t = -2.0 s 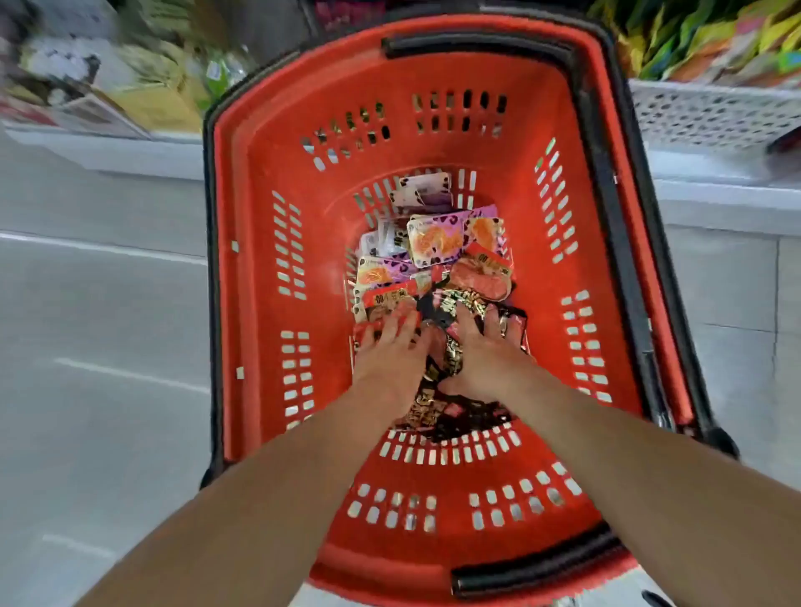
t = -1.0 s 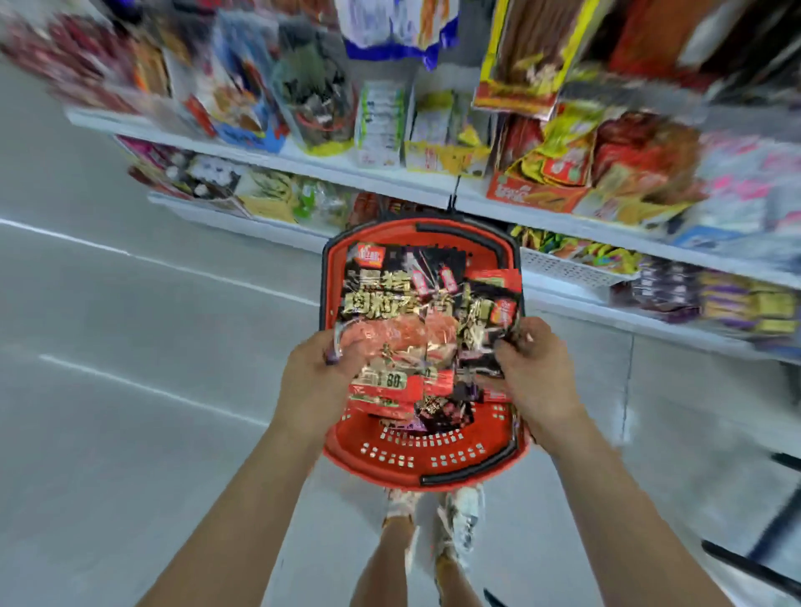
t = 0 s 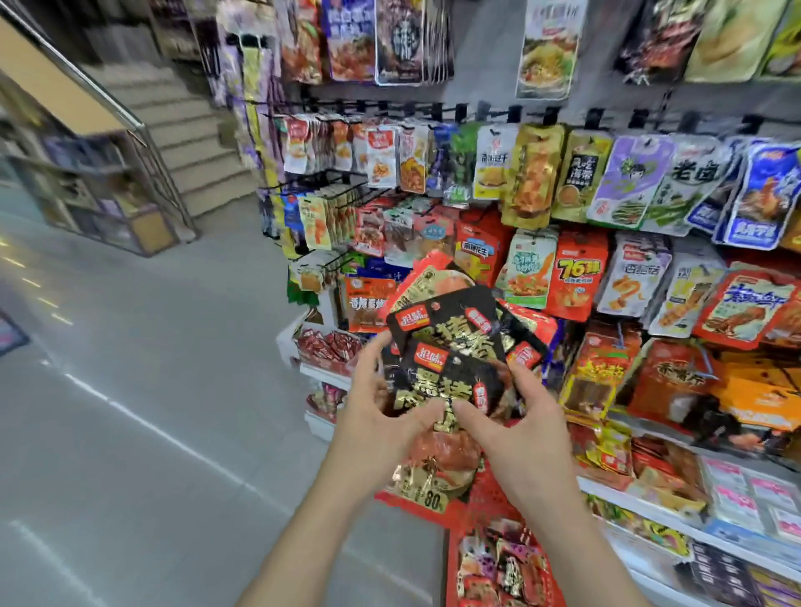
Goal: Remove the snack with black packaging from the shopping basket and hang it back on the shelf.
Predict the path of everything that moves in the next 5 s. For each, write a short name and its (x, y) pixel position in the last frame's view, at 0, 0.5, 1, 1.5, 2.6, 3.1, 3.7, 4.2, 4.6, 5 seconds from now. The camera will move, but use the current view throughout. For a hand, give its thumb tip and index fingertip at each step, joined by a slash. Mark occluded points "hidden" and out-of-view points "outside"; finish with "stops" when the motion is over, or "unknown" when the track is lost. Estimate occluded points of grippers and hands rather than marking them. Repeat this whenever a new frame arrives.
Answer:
black snack packet: (438, 426) (241, 373) (300, 253) (297, 225) (314, 209) (321, 205) (303, 178) stops
black snack packet: (425, 282) (278, 270) (332, 186) (350, 238) (339, 237) (336, 239) (330, 216) (308, 203) (296, 205) (300, 218)
black snack packet: hidden hidden hidden hidden hidden hidden hidden (342, 217) (356, 214) (333, 200)
black snack packet: (461, 328) (328, 322) (356, 246) (358, 263) (342, 254) (337, 257) (330, 243) (318, 246) (326, 244) (308, 228)
left hand: (452, 399)/(398, 332) (297, 348)/(297, 339) (303, 242)/(307, 233) (305, 215)/(307, 211) (336, 207)/(335, 200) (334, 211)/(335, 200) (315, 211)/(319, 208) (299, 204)/(299, 201) (295, 216)/(286, 185) (298, 233)/(287, 203)
right hand: (450, 396)/(482, 353) (323, 310)/(317, 330) (353, 221)/(361, 238) (354, 248)/(360, 255) (343, 240)/(354, 244) (339, 246)/(346, 247) (338, 232)/(337, 240) (327, 231)/(328, 241) (338, 218)/(349, 241) (317, 210)/(318, 221)

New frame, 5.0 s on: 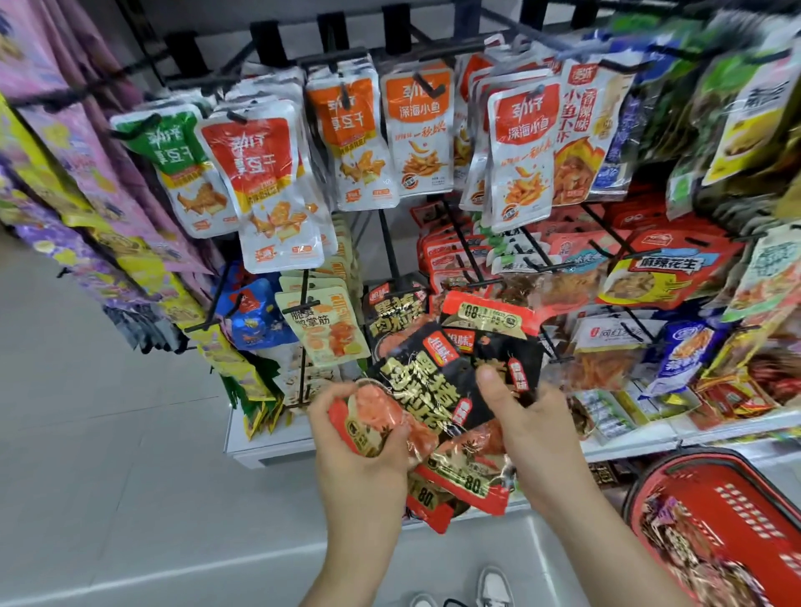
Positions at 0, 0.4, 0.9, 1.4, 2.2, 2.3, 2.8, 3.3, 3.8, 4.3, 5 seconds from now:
black snack packet: (411, 394) (439, 429) (426, 425) (414, 366) (416, 359) (414, 359) (413, 351) (408, 326) (395, 332) (391, 291) (393, 283)
black snack packet: (491, 319) (487, 322) (470, 324) (507, 323) (524, 306) (524, 304) (499, 311) (471, 325) (445, 308) (448, 287) (472, 297)
black snack packet: (486, 426) (510, 424) (500, 419) (508, 409) (544, 393) (548, 391) (528, 391) (503, 398) (475, 379) (463, 366) (480, 389)
left hand: (408, 421)/(366, 383) (432, 398)/(409, 342) (412, 345)/(409, 338) (396, 298)/(394, 282) (395, 300)/(392, 290) (398, 302)/(399, 289) (402, 297)/(395, 285) (395, 297)/(394, 285) (390, 297)/(393, 278) (401, 305)/(403, 291) (451, 361)/(446, 358)
right hand: (473, 368)/(473, 383) (476, 391)/(498, 408) (487, 357)/(523, 400) (518, 358)/(552, 400) (544, 342)/(578, 379) (545, 340)/(583, 375) (523, 345)/(561, 376) (496, 357)/(515, 384) (459, 338)/(487, 360) (455, 319)/(479, 348) (473, 334)/(500, 367)

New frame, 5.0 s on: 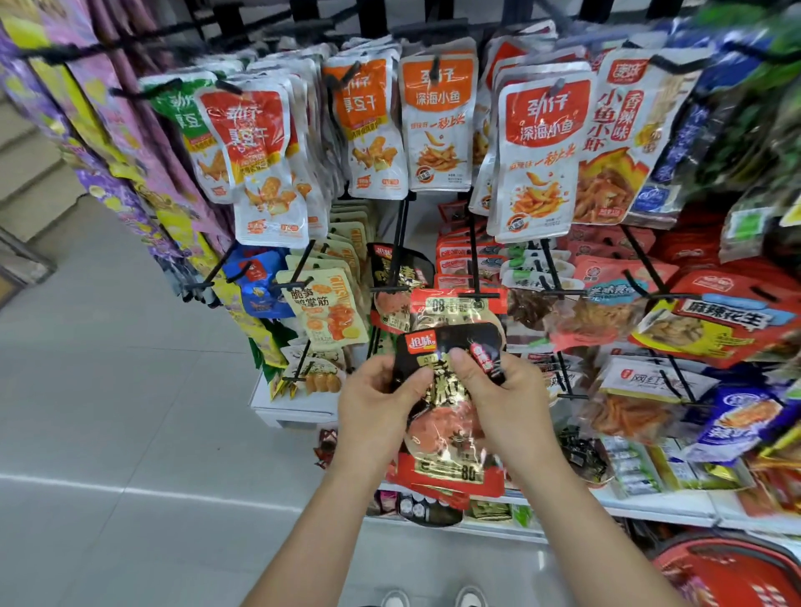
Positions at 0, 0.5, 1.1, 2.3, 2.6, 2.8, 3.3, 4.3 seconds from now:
black snack packet: (458, 308) (471, 358) (428, 392) (371, 333) (385, 312) (391, 313) (392, 282) (385, 265)
black snack packet: (438, 492) (440, 430) (442, 454) (393, 401) (368, 395) hidden hidden (363, 358)
black snack packet: (448, 407) (382, 397) (373, 451) (354, 405) (343, 396) (357, 382) (375, 365) (328, 366)
left hand: (428, 370)/(423, 366) (346, 365)/(347, 350) (377, 393)/(396, 392) (357, 357)/(366, 348) (339, 347)/(359, 334) (352, 340)/(386, 328) (374, 323)/(406, 309) (314, 333)/(321, 295)
right hand: (452, 347)/(471, 389) (471, 379)/(478, 318) (443, 407)/(393, 321) (382, 325)/(374, 323) (404, 293)/(406, 284) (411, 296)/(403, 286) (410, 282)/(415, 260) (413, 329)/(401, 327)

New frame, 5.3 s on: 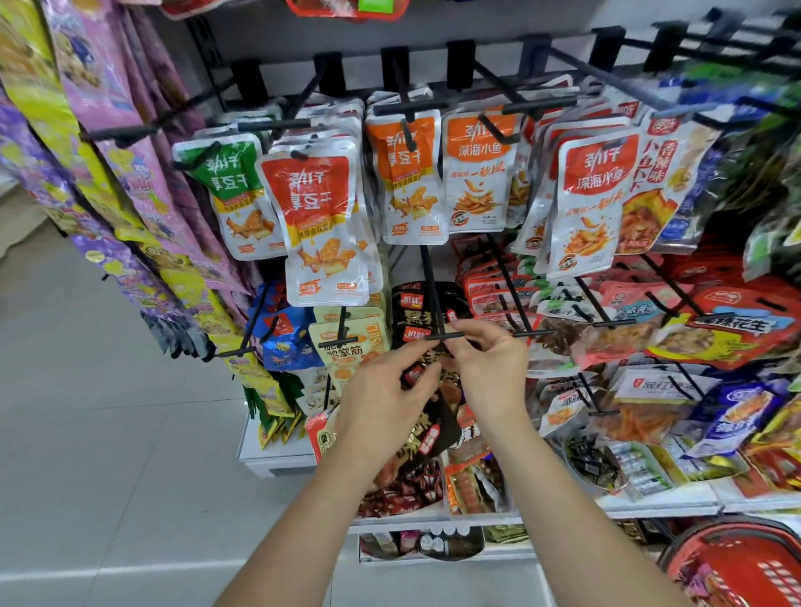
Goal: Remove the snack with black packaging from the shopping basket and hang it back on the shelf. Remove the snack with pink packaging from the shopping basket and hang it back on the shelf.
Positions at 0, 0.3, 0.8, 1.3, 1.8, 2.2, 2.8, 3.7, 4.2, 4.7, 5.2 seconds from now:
black snack packet: (432, 357) (438, 351) (444, 319) (431, 306) (431, 306) (431, 306) hidden hidden hidden hidden hidden
black snack packet: (407, 441) (417, 432) (422, 396) (439, 416) (440, 385) (437, 387) (450, 359) (439, 310) (462, 316) hidden hidden
left hand: (440, 364)/(439, 336) (452, 357)/(442, 331) (452, 337)/(448, 298) (449, 355)/(454, 347) (425, 332)/(439, 321) (423, 333)/(437, 317) (455, 337)/(432, 320) (423, 352)/(424, 294) (475, 408)/(490, 429) outside outside
right hand: (446, 332)/(446, 325) (443, 316)/(437, 321) (465, 347)/(457, 333) (457, 361)/(452, 355) (450, 337)/(445, 326) (454, 338)/(449, 330) (466, 332)/(455, 337) (438, 345)/(442, 288) (571, 451)/(551, 440) outside outside

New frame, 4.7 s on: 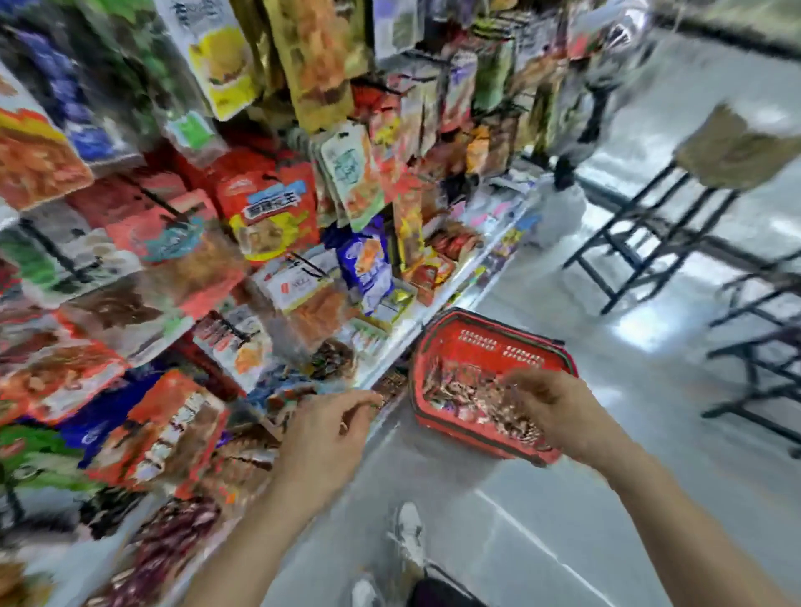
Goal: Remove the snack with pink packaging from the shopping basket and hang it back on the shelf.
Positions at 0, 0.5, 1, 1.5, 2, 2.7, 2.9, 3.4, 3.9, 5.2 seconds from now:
black snack packet: hidden hidden (505, 382) (505, 382) (491, 380) (507, 376) (518, 365) (570, 305) (708, 291) outside
black snack packet: hidden hidden (533, 381) (517, 398) (503, 396) (515, 391) (522, 389) (584, 340) (698, 297) (99, 603)
left hand: (364, 407)/(384, 403) (539, 387)/(550, 385) (510, 392)/(513, 386) (493, 429)/(498, 419) (477, 380)/(474, 370) (510, 390)/(495, 372) (513, 369)/(514, 369) (542, 302)/(553, 295) (679, 246)/(632, 251) outside
right hand: (512, 396)/(497, 393) (611, 402)/(597, 399) (523, 400)/(528, 392) (502, 405)/(524, 400) (511, 401)/(512, 396) (523, 385)/(521, 386) (533, 380)/(532, 379) (599, 322)/(599, 320) (703, 262)/(719, 252) (7, 494)/(10, 516)

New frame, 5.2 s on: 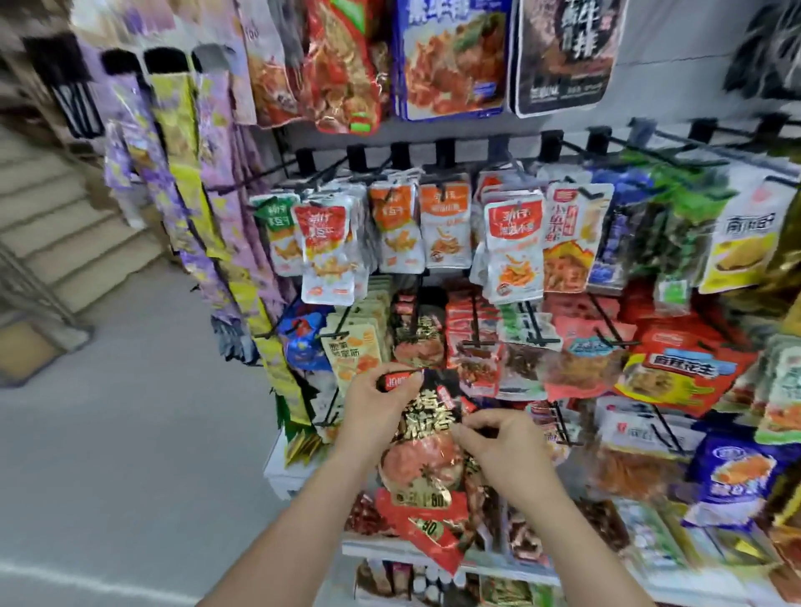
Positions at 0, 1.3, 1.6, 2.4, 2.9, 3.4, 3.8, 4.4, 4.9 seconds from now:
black snack packet: (422, 444) (423, 368) (426, 331) (420, 307) stops
black snack packet: (441, 519) (447, 424) (469, 421) (419, 417) (413, 427) (405, 399) (412, 393) (411, 385) (419, 367)
black snack packet: hidden hidden (484, 470) (471, 427) (467, 414) (467, 434) (466, 433) (464, 426) (469, 406)
left hand: (424, 366)/(416, 367) (420, 333)/(410, 322) (419, 327)/(412, 312) (418, 376)/(414, 378) (402, 384)/(405, 379) (411, 350)/(407, 354) (410, 344)/(411, 346) (409, 350)/(392, 342) (423, 346)/(405, 325)
right hand: (448, 423)/(452, 438) (466, 391)/(449, 383) (492, 401)/(491, 381) (465, 392)/(459, 378) (451, 381)/(452, 367) (462, 396)/(454, 394) (471, 387)/(451, 378) (460, 388)/(446, 379) (480, 387)/(461, 378)

